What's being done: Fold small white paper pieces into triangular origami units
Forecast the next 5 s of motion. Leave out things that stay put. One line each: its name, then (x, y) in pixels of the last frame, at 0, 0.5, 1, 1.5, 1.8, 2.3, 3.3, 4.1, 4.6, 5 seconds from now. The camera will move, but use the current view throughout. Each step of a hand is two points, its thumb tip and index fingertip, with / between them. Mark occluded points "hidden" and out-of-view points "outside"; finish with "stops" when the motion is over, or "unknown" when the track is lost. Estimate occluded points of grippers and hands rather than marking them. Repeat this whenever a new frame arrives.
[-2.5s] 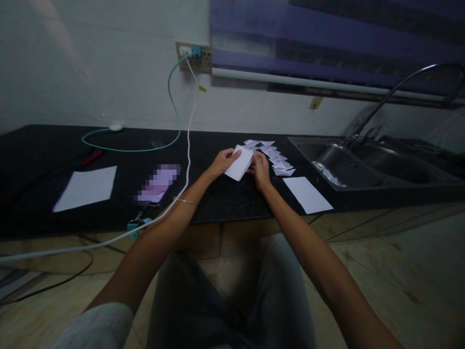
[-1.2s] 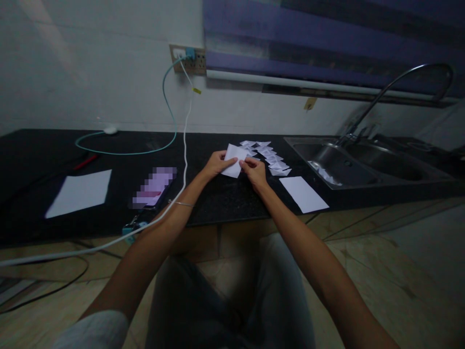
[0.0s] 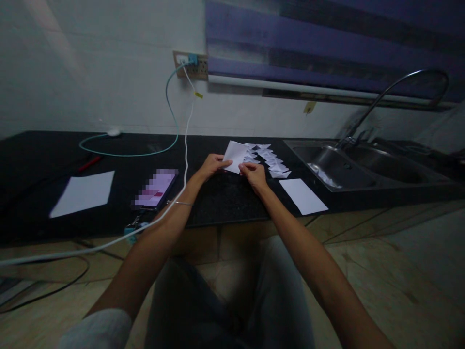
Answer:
folded white paper piece: (235, 156) (242, 155) (233, 160) (234, 159) (233, 162) (232, 166) (231, 166) (235, 167) (236, 169) (238, 174)
left hand: (235, 163)/(230, 167) (235, 164)/(234, 173) (234, 168)/(229, 175) (232, 159)/(225, 176) (233, 161)/(224, 176) (234, 160)/(227, 171) (227, 150)/(224, 164) (228, 167)/(233, 165) (228, 165)/(233, 163) (234, 171)/(239, 166)

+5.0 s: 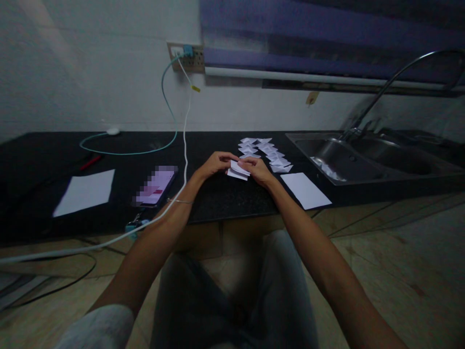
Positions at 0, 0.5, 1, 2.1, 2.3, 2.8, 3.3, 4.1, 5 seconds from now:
folded white paper piece: (238, 170) (242, 167) (242, 169) (242, 175) (242, 175) (239, 170) (234, 159) (233, 166) (237, 166)
left hand: (234, 166)/(239, 161) (242, 166)/(231, 176) (242, 168)/(236, 172) (240, 173)/(232, 176) (240, 171)/(232, 175) (238, 165)/(231, 169) (232, 156)/(225, 161) (234, 156)/(228, 166) (233, 164)/(233, 170)
right hand: (238, 164)/(239, 164) (240, 163)/(242, 161) (239, 165)/(238, 163) (240, 162)/(242, 168) (239, 161)/(242, 168) (239, 164)/(239, 165) (242, 161)/(242, 169) (242, 159)/(240, 156) (233, 174)/(234, 166)

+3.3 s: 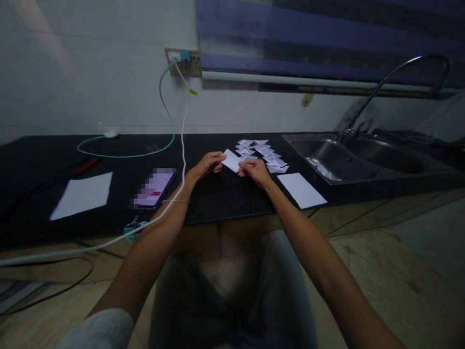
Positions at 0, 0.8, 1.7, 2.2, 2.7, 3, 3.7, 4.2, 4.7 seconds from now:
folded white paper piece: (232, 161) (231, 168) (235, 167) (236, 167) (239, 170) (240, 170) (243, 164) stops
left hand: (229, 158)/(223, 163) (231, 157)/(225, 167) (231, 165)/(231, 171) (233, 170)/(234, 174) (237, 170)/(237, 177) (238, 171)/(235, 180) (238, 167)/(234, 175) (239, 167)/(233, 176) (235, 162)/(229, 174)
right hand: (239, 163)/(239, 170) (239, 161)/(237, 157) (231, 175)/(231, 168) (238, 164)/(238, 165) (241, 160)/(242, 165) (241, 160)/(243, 165) (236, 166)/(243, 156) (236, 166)/(240, 163) (239, 163)/(240, 165)

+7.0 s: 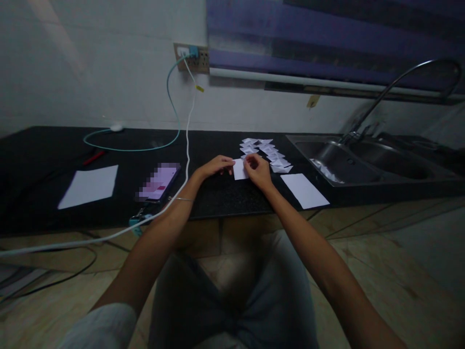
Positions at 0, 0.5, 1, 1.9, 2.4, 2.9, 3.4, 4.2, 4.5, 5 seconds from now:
right hand: (245, 162)/(245, 162) (241, 166)/(241, 160) (241, 166)/(240, 163) (238, 173)/(231, 172) (241, 164)/(237, 162) (241, 167)/(236, 163) (236, 172)/(230, 169) (237, 171)/(231, 169) (236, 170)/(231, 167) (238, 165)/(238, 168)

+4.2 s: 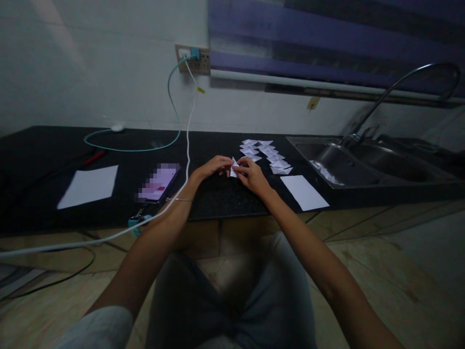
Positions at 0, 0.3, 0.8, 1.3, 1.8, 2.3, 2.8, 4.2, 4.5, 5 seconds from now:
folded white paper piece: (234, 169) (232, 168) (236, 178) (241, 174) (239, 169) (234, 168) (233, 170) (237, 171) (239, 172) (235, 159)
left hand: (234, 163)/(232, 170) (237, 163)/(230, 169) (242, 169)/(234, 176) (244, 172)/(233, 178) (241, 166)/(233, 174) (237, 158)/(229, 168) (236, 157)/(228, 168) (238, 160)/(231, 167) (244, 171)/(238, 176) (239, 168)/(234, 174)
right hand: (237, 173)/(231, 170) (236, 171)/(231, 168) (238, 167)/(238, 169) (242, 163)/(241, 165) (239, 167)/(240, 167) (237, 171)/(237, 170) (238, 170)/(238, 169) (241, 162)/(245, 165) (243, 160)/(244, 159) (238, 166)/(235, 157)

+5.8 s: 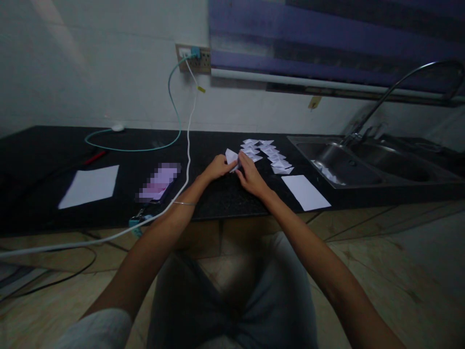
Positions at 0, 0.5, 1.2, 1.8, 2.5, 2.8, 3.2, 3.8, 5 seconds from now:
folded white paper piece: (232, 159) (238, 162) (240, 161) (240, 156) (239, 164) (238, 166) (238, 167) (240, 166) (241, 165)
left hand: (239, 161)/(232, 170) (242, 169)/(236, 176) (243, 166)/(237, 173) (241, 160)/(236, 170) (237, 163)/(234, 155) (238, 165)/(234, 157) (236, 166)/(231, 159) (236, 166)/(231, 166) (238, 165)/(235, 168)
right hand: (237, 172)/(234, 154) (243, 167)/(243, 165) (244, 163)/(245, 164) (245, 162)/(247, 161) (243, 164)/(244, 163) stops

